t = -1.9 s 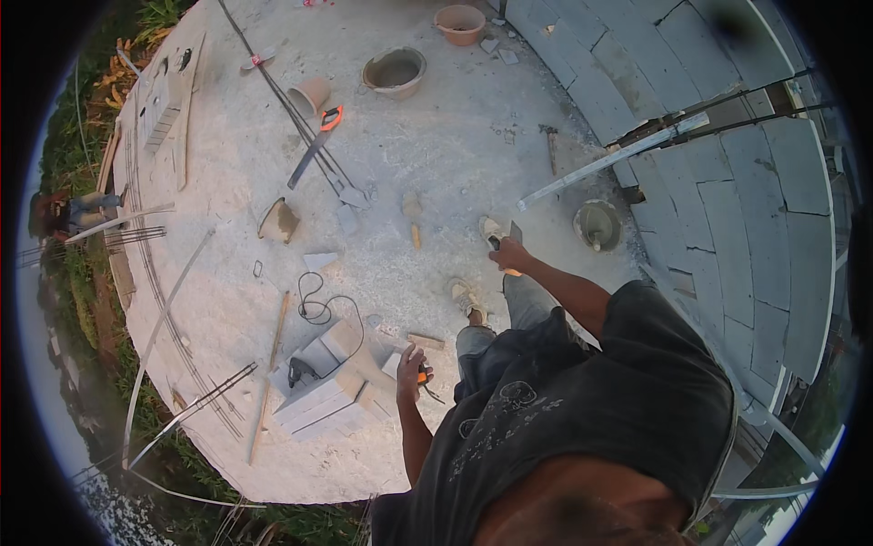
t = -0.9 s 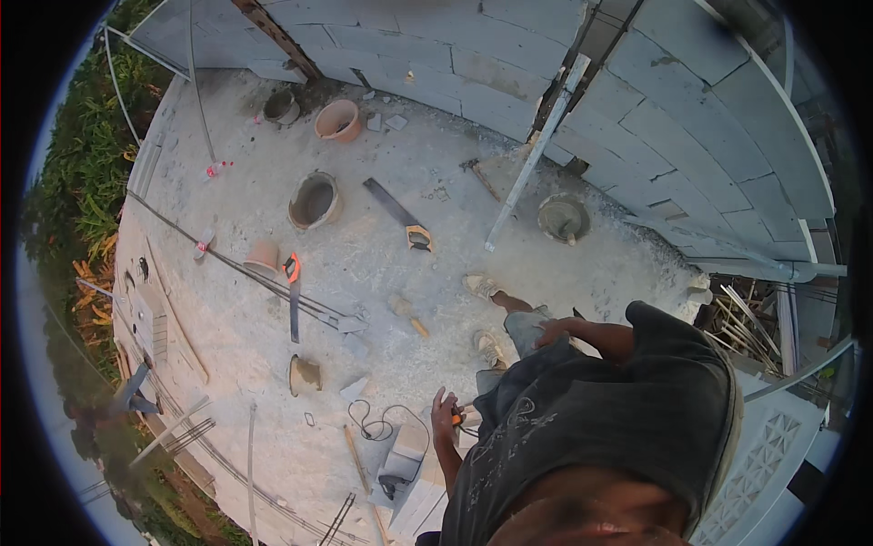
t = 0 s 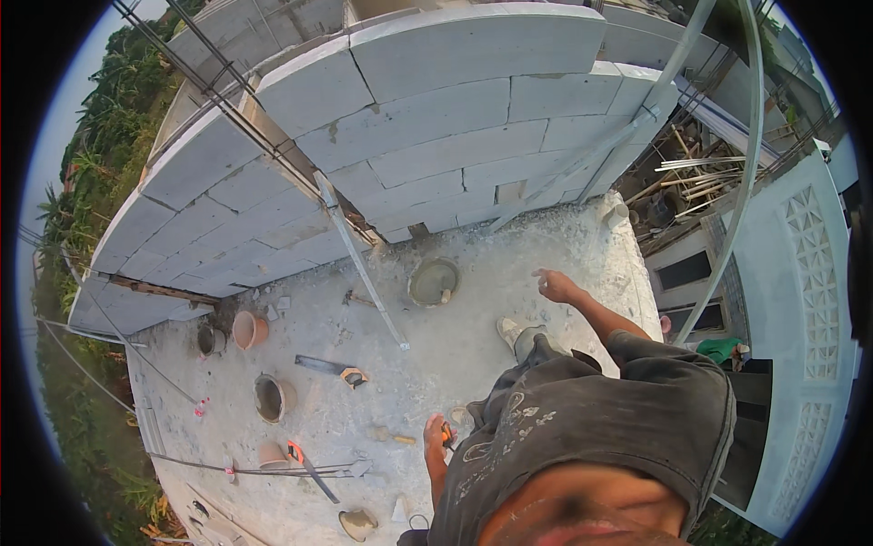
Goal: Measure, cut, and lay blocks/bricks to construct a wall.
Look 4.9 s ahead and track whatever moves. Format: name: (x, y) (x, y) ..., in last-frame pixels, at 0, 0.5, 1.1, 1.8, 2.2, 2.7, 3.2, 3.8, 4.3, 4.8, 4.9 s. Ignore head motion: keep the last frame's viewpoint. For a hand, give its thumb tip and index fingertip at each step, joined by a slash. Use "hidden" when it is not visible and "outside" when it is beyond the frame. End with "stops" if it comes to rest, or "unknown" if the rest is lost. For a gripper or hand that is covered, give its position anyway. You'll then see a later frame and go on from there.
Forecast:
orange-black tape measure: (446, 434) (466, 405) (496, 395) (530, 381) (525, 387) (524, 386) (519, 388) (481, 402) (409, 356) (462, 313) hidden
wooden-handled mortar trowel: (445, 291) (445, 291) (445, 291) (449, 286) (450, 288) (450, 286) (457, 290) (476, 239) (631, 87) (657, 70) (656, 74)
left hand: (441, 413)/(440, 411) (470, 387)/(465, 384) (494, 401)/(493, 403) (523, 379)/(523, 378) (513, 383)/(515, 381) (514, 384)/(514, 380) (507, 385)/(511, 381) (475, 385)/(477, 384) (414, 333)/(411, 339) (461, 297)/(463, 306) (456, 300)/(455, 309)
right hand: (542, 288)/(534, 274) (538, 337)/(535, 338) (535, 305)/(524, 296) (449, 299)/(458, 300) (481, 283)/(469, 277) (469, 281)/(463, 279) (487, 290)/(487, 281) (503, 279)/(509, 273) (623, 112)/(623, 119) (650, 69)/(641, 74) (650, 74)/(640, 78)

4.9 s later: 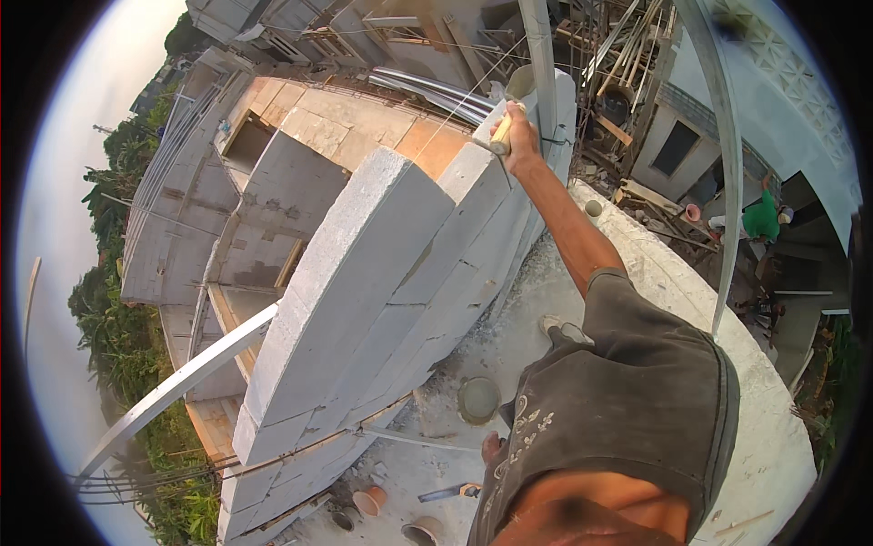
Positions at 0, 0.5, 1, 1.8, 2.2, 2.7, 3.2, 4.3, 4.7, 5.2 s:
orange-black tape measure: hidden hidden hidden hidden hidden hidden (543, 438) (602, 445) (602, 447) (591, 452)
wooden-handled mortar trowel: (517, 96) (500, 134) (483, 154) (512, 213) (497, 160) (565, 272) (494, 360) (483, 401) (483, 398) (462, 424)
left hand: (494, 432)/(500, 435) (474, 430)/(479, 432) (467, 434)/(469, 435) (503, 404)/(504, 402) (494, 390)/(493, 389) (489, 383)/(493, 382) (538, 422)/(536, 420) (602, 438)/(597, 438) (600, 441)/(598, 440) (579, 450)/(585, 444)
right hand: (510, 99)/(503, 110) (497, 135)/(489, 144) (495, 154)/(483, 166) (560, 242)/(546, 221) (517, 176)/(504, 192) (569, 311)/(574, 303) (543, 348)/(532, 331) (503, 382)/(496, 375) (510, 373)/(504, 366) (507, 408)/(507, 398)

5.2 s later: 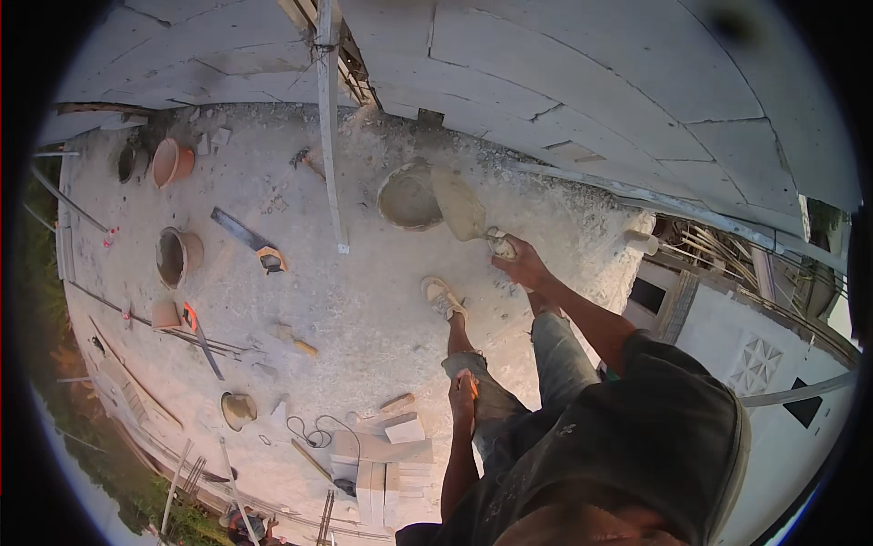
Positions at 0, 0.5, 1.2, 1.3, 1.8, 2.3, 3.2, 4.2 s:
orange-black tape measure: (472, 388) (386, 345) hidden hidden hidden (469, 239) (488, 233) hidden
wooden-handled mortar trowel: (468, 216) (788, 245) (810, 201) (811, 200) (798, 195) (762, 184) (782, 297) (792, 291)
left hand: (466, 373)/(472, 371) (393, 324)/(391, 338) (513, 266)/(498, 274) (508, 263)/(493, 270) (489, 243)/(475, 251) (484, 245)/(478, 231) (502, 231)/(498, 223) (589, 217)/(578, 218)
right hand: (493, 259)/(498, 248) (768, 284)/(758, 281) (810, 210)/(801, 187) (809, 208)/(799, 185) (798, 217)/(780, 206) (744, 226)/(758, 218) (773, 311)/(763, 315) (795, 307)/(787, 309)

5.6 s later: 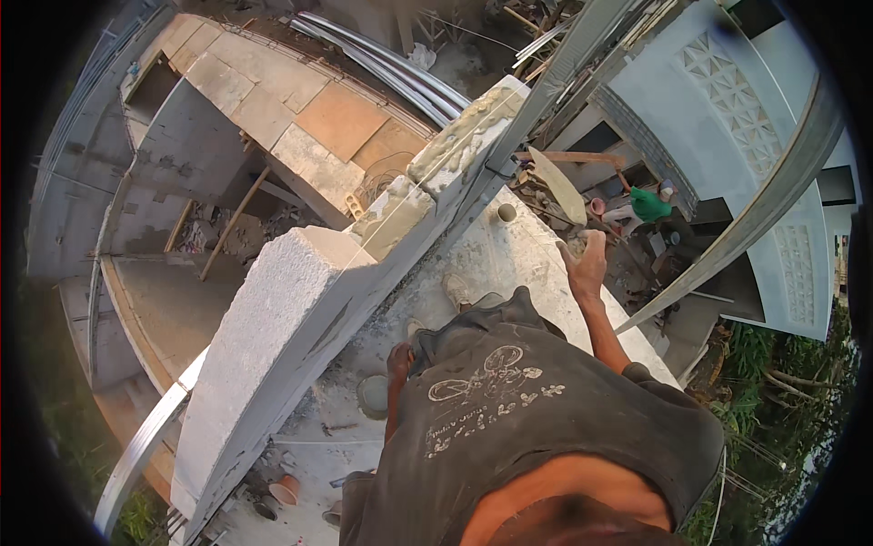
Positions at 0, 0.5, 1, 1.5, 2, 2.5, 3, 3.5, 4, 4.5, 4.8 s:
wooden-handled mortar trowel: (566, 201) (481, 146) (474, 160) (443, 222) (461, 269) (459, 307) (354, 239) (451, 255) (449, 362) (399, 404) (385, 393)
left hand: (409, 343)/(411, 341) (386, 360)/(388, 360) (382, 360)/(382, 364) (382, 358)/(382, 358) (387, 369)/(388, 370) (378, 372)/(379, 374) (372, 384)/(375, 383) (428, 400)/(432, 403) (453, 421)/(450, 418) (503, 482)/(505, 477) (518, 470)/(517, 463)
right hand: (562, 239)/(583, 229) (472, 210)/(498, 185) (470, 221)/(494, 191) (461, 289)/(472, 255) (481, 325)/(479, 304) (499, 328)/(472, 336) (367, 319)/(380, 282) (468, 329)/(471, 297) (482, 377)/(467, 354) (417, 406)/(406, 396) (404, 393)/(394, 385)

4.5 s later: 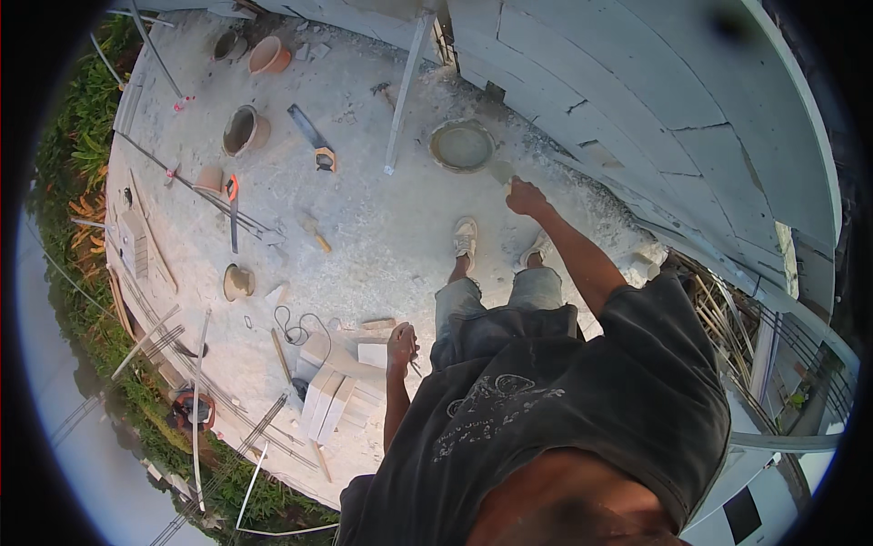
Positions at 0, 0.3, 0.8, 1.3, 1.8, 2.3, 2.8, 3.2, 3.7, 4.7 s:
orange-black tape measure: (412, 349) (437, 353) (456, 354) (447, 342) (397, 285) (487, 225) (498, 232) (513, 240) (509, 231) (509, 251)
wooden-handled mortar trowel: (505, 175) (490, 156) (481, 161) (475, 163) (622, 182) (763, 210) (716, 186) (741, 174) (742, 192) (731, 194)
left hand: (411, 325)/(409, 323) (432, 340)/(432, 332) (447, 346)/(455, 342) (439, 329)/(447, 328) (407, 265)/(410, 268) (510, 212)/(507, 206) (519, 222)/(512, 222) (533, 226)/(526, 230) (526, 217)/(518, 219) (529, 240)/(521, 237)
right hand: (510, 197)/(514, 183) (491, 176)/(498, 164) (476, 165)/(481, 157) (490, 187)/(491, 187) (645, 285)/(638, 254) (750, 265)/(753, 266) (706, 267)/(732, 268) (734, 240)/(747, 237) (751, 282)/(747, 260) (713, 263)/(737, 261)

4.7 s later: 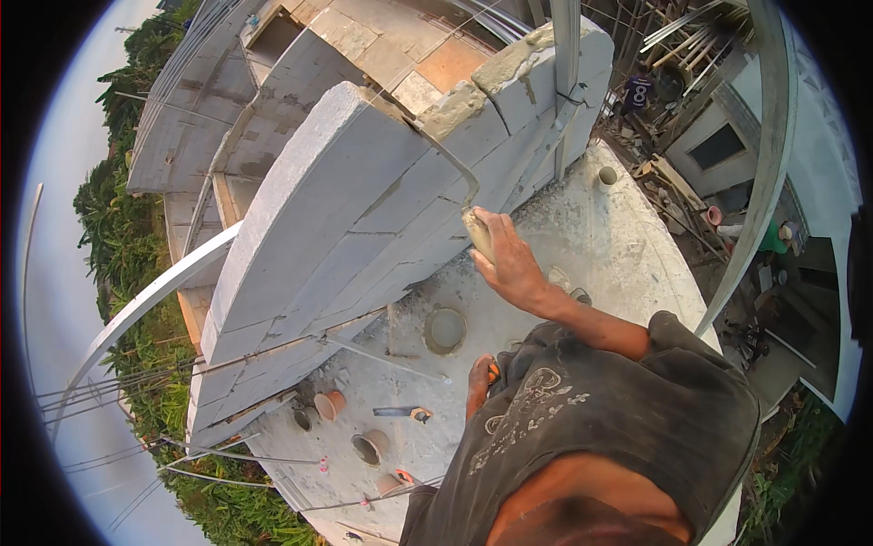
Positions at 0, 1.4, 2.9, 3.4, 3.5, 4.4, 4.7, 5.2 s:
orange-black tape measure: (492, 370) (424, 398) (219, 215) (284, 144) (299, 146) (327, 111) (331, 111) (342, 106)
wooden-handled mortar trowel: (452, 161) hidden (444, 323) stops
left hand: (488, 354)/(491, 351) (444, 407)/(408, 369) (225, 166)/(229, 197) (303, 94)/(299, 131) (318, 95)/(313, 132) (351, 58)/(344, 94) (355, 56)/(347, 95) (364, 51)/(360, 90)
right hand: (477, 254)/(482, 210) (435, 398)/(434, 382) outside outside outside outside outside outside

